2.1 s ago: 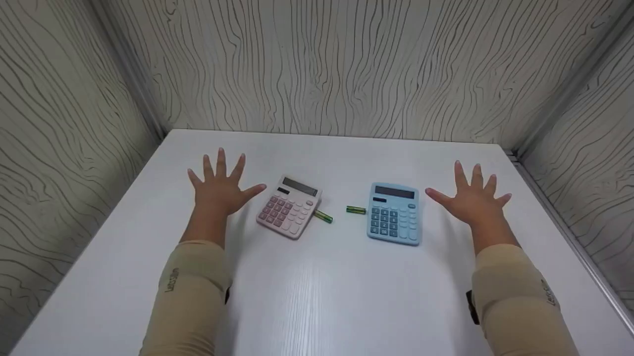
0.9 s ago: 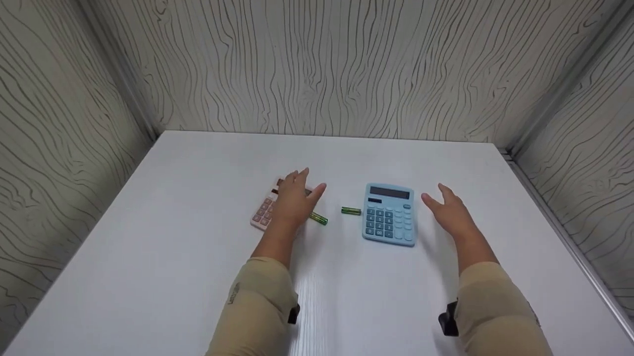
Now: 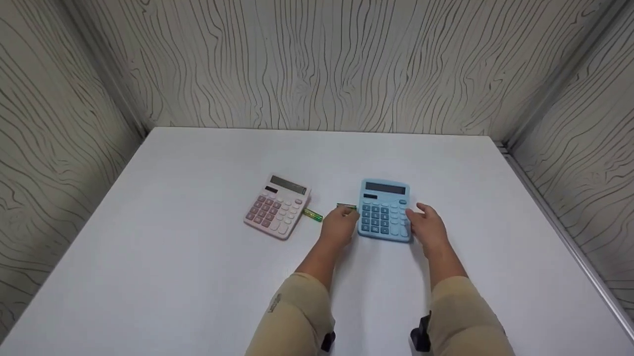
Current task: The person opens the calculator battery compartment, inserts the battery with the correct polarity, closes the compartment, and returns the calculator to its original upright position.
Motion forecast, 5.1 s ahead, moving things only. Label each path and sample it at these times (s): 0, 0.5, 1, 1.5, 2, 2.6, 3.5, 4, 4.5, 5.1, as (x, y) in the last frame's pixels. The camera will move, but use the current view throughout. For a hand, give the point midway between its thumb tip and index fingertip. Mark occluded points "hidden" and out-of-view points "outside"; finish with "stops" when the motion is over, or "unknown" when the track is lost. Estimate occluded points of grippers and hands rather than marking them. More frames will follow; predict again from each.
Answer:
blue calculator: (384, 211) (385, 211) (386, 217) (384, 218) (384, 219) (375, 209) (352, 209) (345, 207) (343, 207) (337, 202)
left hand: (364, 220) (369, 219) (369, 220) (369, 222) (371, 225) (363, 220) (354, 217) (356, 217) (352, 215) (348, 202)
right hand: (423, 213) (418, 217) (418, 226) (416, 227) (417, 224) (405, 214) (378, 213) (368, 212) (365, 206) (367, 207)

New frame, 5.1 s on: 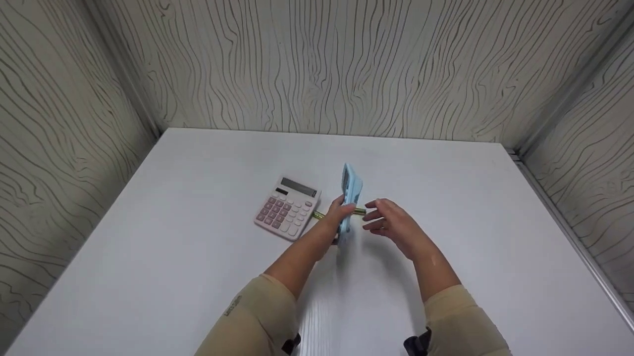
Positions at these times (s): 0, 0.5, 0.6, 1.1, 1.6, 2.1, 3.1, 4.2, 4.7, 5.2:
blue calculator: (348, 205) (350, 214) (352, 215) (356, 220) (362, 224) (361, 235) (357, 253) (351, 260) stops
blue battery cover: hidden hidden hidden (360, 201) (366, 205) (365, 217) (357, 234) (350, 239) stops
left hand: (359, 206) (356, 206) (359, 208) (359, 215) (356, 217) (351, 236) (340, 257) (337, 261) (335, 257) (335, 256)
right hand: (377, 211) (371, 211) (370, 212) (371, 215) (380, 219) (383, 226) (377, 242) (369, 248) stops

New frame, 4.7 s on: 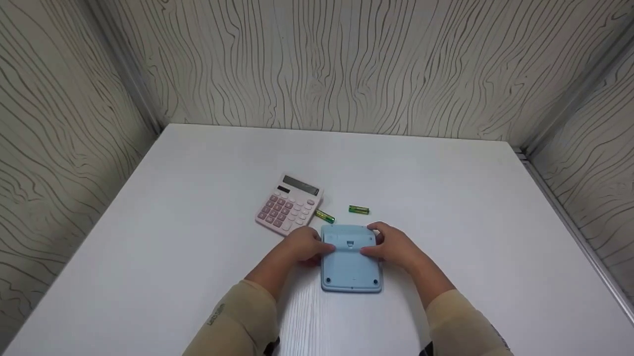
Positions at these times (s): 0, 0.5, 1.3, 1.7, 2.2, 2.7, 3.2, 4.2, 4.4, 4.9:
blue battery cover: (350, 237) (349, 237) (348, 236) (348, 236) (347, 234) (346, 231) (346, 228) (382, 224) (386, 228) (387, 230)
right hand: (370, 247) (370, 244) (354, 247) (354, 247) (354, 247) (354, 247) (357, 246) (393, 237) (397, 239) (397, 242)

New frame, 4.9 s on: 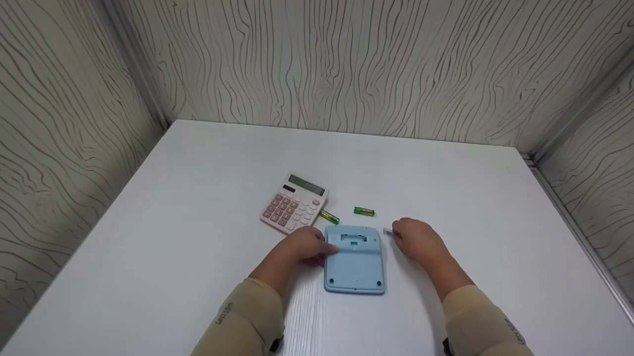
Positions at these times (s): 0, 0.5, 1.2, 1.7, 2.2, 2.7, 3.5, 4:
right hand: (402, 245) (398, 246) (392, 239) (379, 221) (377, 221) (377, 225) (383, 221) (383, 214)

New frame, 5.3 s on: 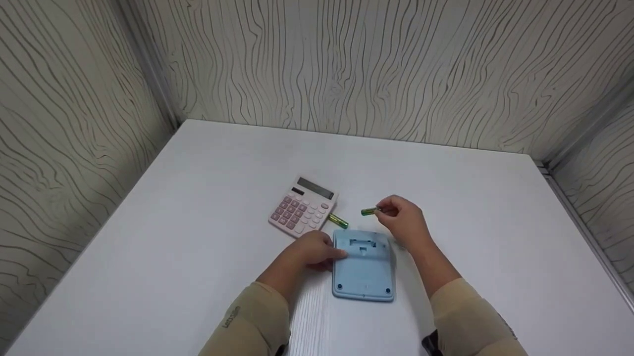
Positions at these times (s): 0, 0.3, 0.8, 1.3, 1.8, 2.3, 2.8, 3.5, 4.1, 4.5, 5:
green battery: (371, 211) (372, 215) (371, 222) (366, 230) (365, 237) (362, 238) (360, 239) (359, 241) stops
right hand: (383, 220) (382, 219) (378, 221) (369, 230) (367, 238) (363, 242) (362, 247) (359, 252) stops

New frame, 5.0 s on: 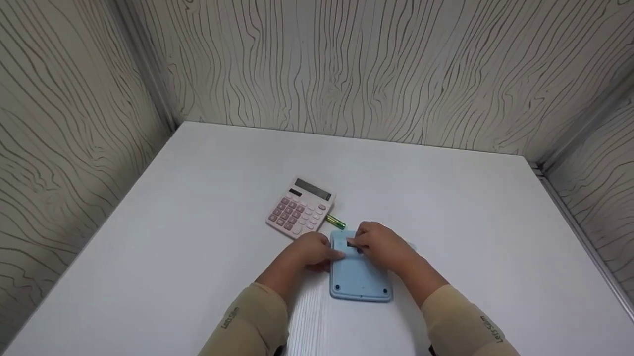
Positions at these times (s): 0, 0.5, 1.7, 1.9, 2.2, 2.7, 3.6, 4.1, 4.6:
blue battery cover: (406, 244) (406, 244) (406, 244) (402, 243) (401, 243) (400, 244) (385, 235) (367, 238) (358, 239)
right hand: (357, 254) (359, 253) (404, 253) (405, 255) (405, 255) (407, 256) (396, 246) (379, 250) (370, 251)

